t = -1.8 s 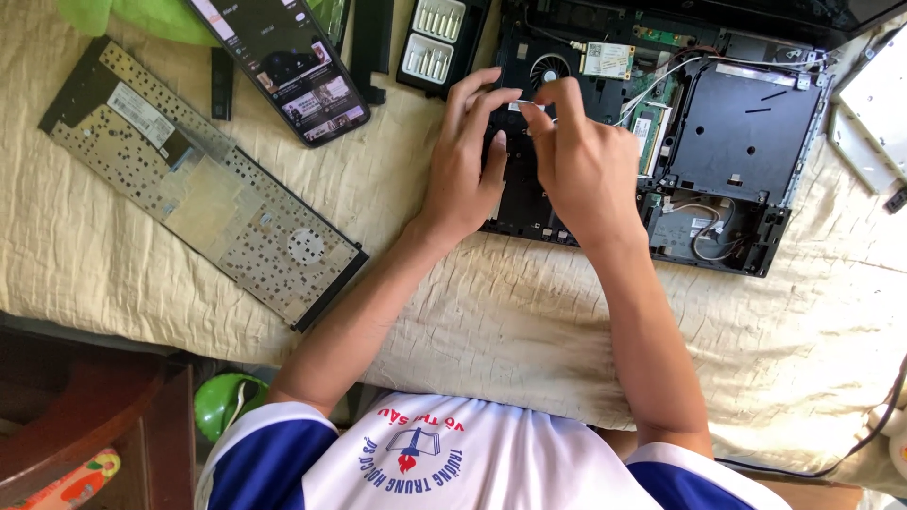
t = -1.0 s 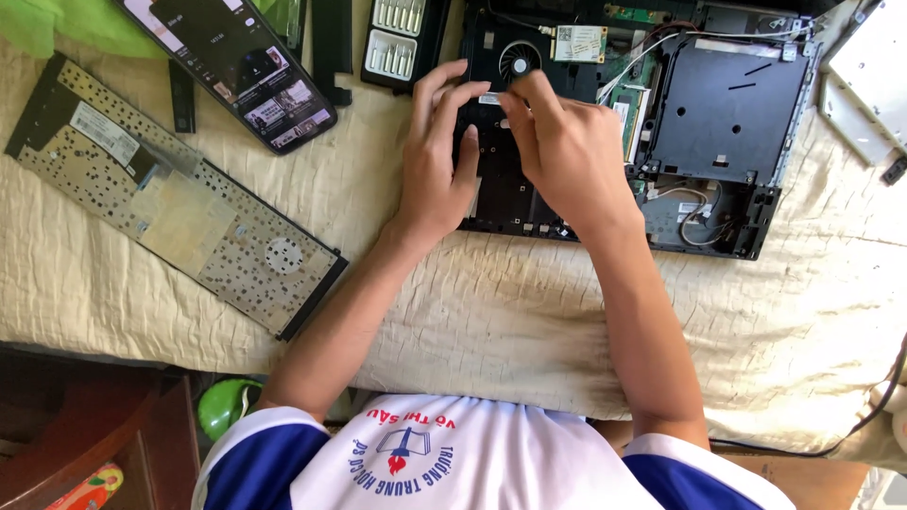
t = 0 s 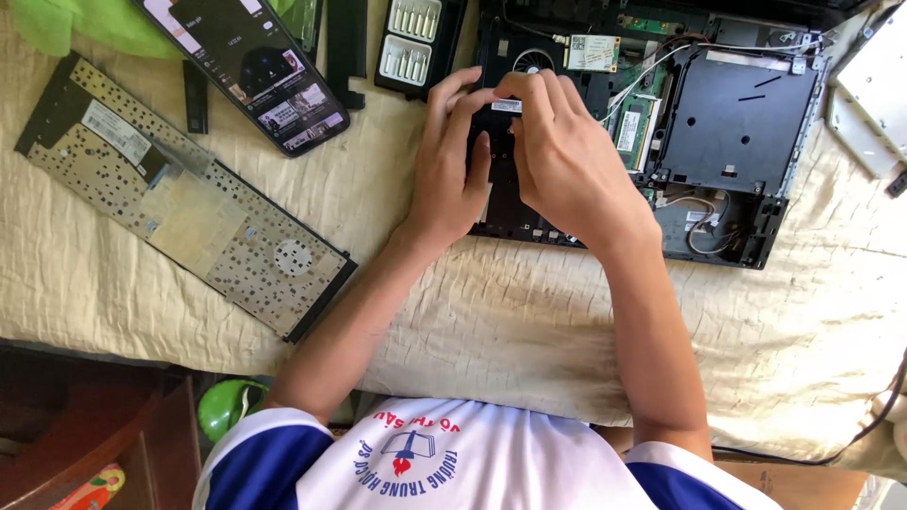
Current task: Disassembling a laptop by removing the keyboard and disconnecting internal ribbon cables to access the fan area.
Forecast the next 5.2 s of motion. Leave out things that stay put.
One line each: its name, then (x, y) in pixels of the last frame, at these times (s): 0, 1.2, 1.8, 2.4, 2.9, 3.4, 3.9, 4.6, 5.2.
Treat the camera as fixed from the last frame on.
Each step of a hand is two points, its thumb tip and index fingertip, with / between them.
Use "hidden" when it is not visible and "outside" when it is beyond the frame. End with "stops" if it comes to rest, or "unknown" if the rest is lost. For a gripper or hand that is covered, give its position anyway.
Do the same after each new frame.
small white screwdriver with blue cap: (516, 116) (513, 115) (523, 127) (517, 120) (517, 115) (543, 124) (536, 137) (529, 131) (526, 136)
right hand: (524, 124)/(505, 99) (518, 116)/(506, 103) (493, 117)/(517, 94) (518, 117)/(502, 80) (523, 111)/(504, 85) (534, 116)/(525, 108) (521, 129)/(514, 116) (518, 125)/(515, 122) (511, 122)/(516, 110)

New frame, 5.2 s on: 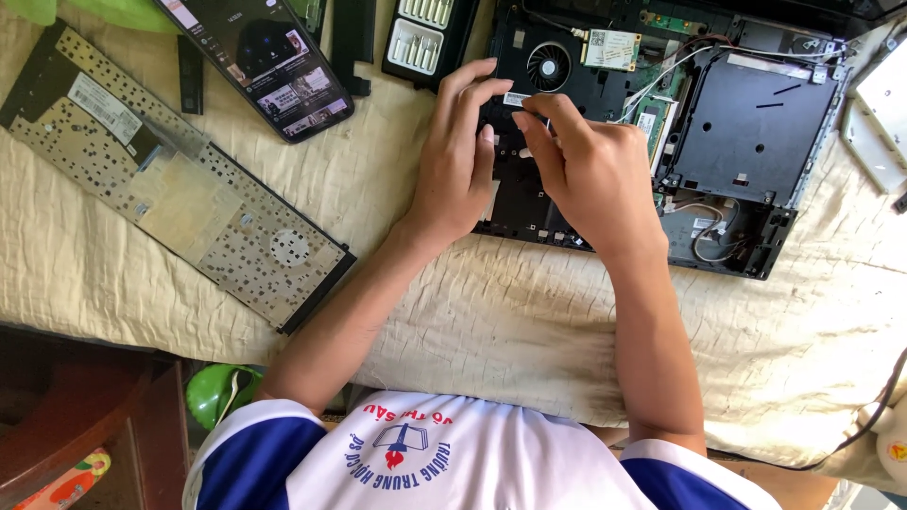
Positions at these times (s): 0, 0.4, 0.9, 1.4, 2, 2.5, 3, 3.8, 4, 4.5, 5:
small white screwdriver with blue cap: (540, 136) (538, 132) hidden hidden (515, 138) (523, 135) (529, 133) hidden hidden hidden hidden
right hand: (526, 121)/(531, 108) (528, 112)/(533, 103) (528, 114)/(528, 113) (516, 135)/(495, 92) (525, 155)/(517, 133) (505, 137)/(538, 143) (529, 145)/(531, 127) (519, 144)/(531, 129) (549, 159)/(525, 136) (522, 139)/(523, 147) (501, 145)/(542, 161)

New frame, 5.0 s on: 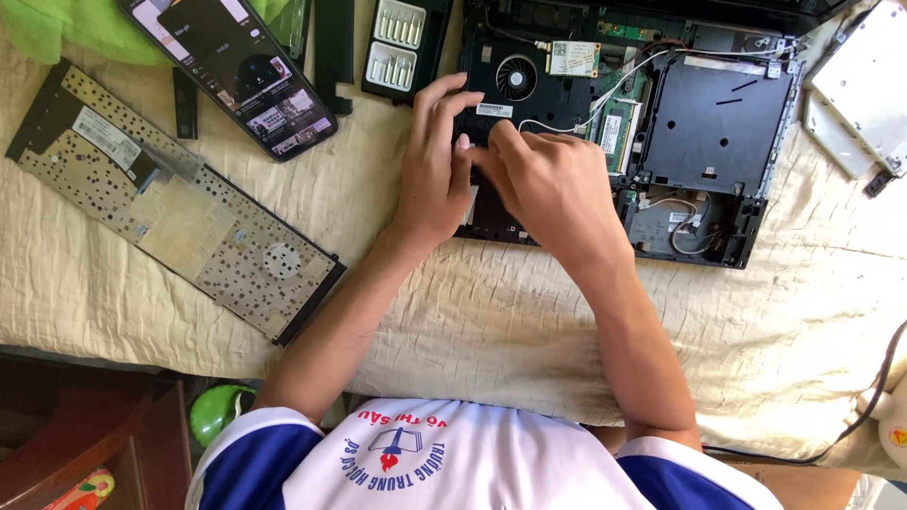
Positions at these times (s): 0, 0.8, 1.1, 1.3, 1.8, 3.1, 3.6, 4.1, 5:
small white screwdriver with blue cap: hidden hidden hidden hidden (611, 139) (533, 137) hidden hidden (541, 141)
left hand: (457, 135)/(480, 98) (459, 134)/(479, 98) (459, 131)/(480, 98) (459, 131)/(480, 99) (492, 149)/(487, 98) (479, 128)/(482, 95) stops
right hand: (471, 149)/(510, 162) (478, 149)/(512, 168) (488, 143)/(487, 127) (504, 150)/(479, 126) (589, 129)/(578, 99) (542, 138)/(536, 131) (541, 137)/(527, 123) (539, 148)/(519, 128) (543, 149)/(545, 142)

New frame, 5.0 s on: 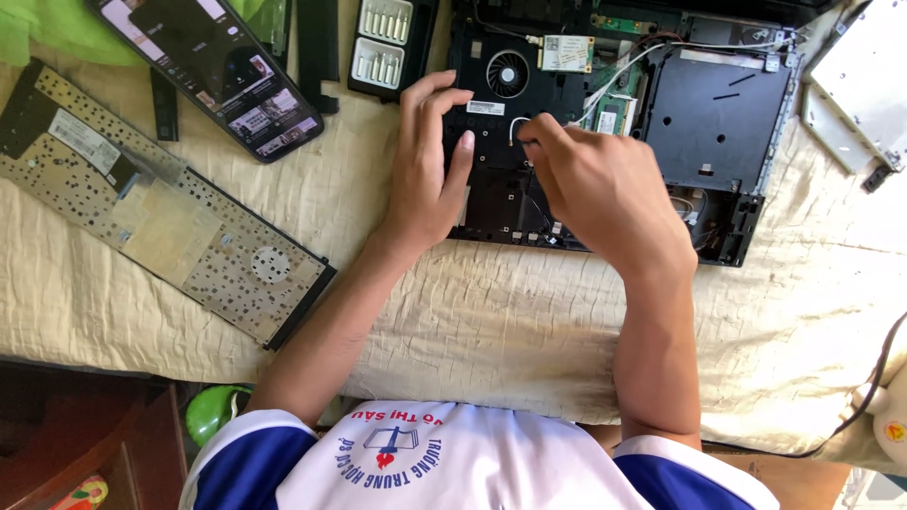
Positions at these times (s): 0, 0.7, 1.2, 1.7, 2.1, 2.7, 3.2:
right hand: (532, 149)/(534, 141) (515, 148)/(547, 136) (527, 146)/(560, 164) (532, 150)/(524, 134) (539, 149)/(541, 145) (532, 146)/(553, 162) (538, 155)/(531, 144)

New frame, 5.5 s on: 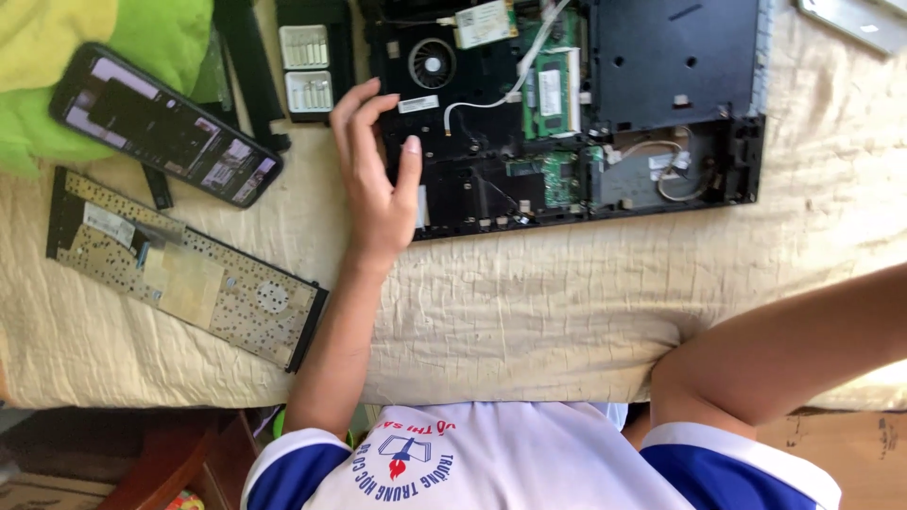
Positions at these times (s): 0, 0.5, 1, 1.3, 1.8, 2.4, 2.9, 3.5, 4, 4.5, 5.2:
small white screwdriver with blue cap: hidden hidden (831, 36) (728, 62) (441, 60) (417, 88) (416, 96) (422, 94) (434, 89) (428, 92) (424, 91)
left hand: (409, 136)/(397, 101) (420, 139)/(399, 99) (415, 58)/(398, 64) (405, 33)/(389, 61) (409, 77)/(413, 58) (404, 85)/(425, 77) (372, 78)/(420, 84) (380, 78)/(422, 83) (397, 74)/(422, 82) (387, 74)/(422, 79) (406, 107)/(415, 85)

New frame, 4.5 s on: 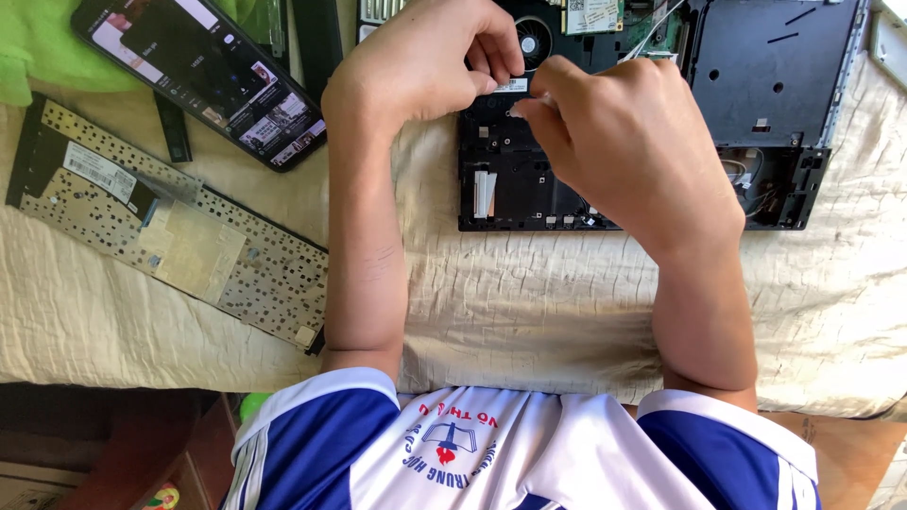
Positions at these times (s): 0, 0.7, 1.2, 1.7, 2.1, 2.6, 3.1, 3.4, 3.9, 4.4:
left hand: (476, 70)/(514, 82) (491, 109)/(509, 89) (551, 127)/(536, 117) (539, 118)/(542, 118) (549, 123)/(538, 100) (527, 125)/(552, 107) (528, 106)/(544, 119) (509, 131)/(536, 113) (530, 113)/(545, 114) (491, 111)/(518, 79)
right hand: (531, 91)/(567, 114) (508, 106)/(570, 124) (507, 118)/(553, 97) (547, 96)/(547, 104) (520, 79)/(588, 117) (531, 104)/(555, 108) (506, 106)/(545, 103) (533, 103)/(564, 109) (512, 90)/(570, 116) (546, 103)/(527, 96)

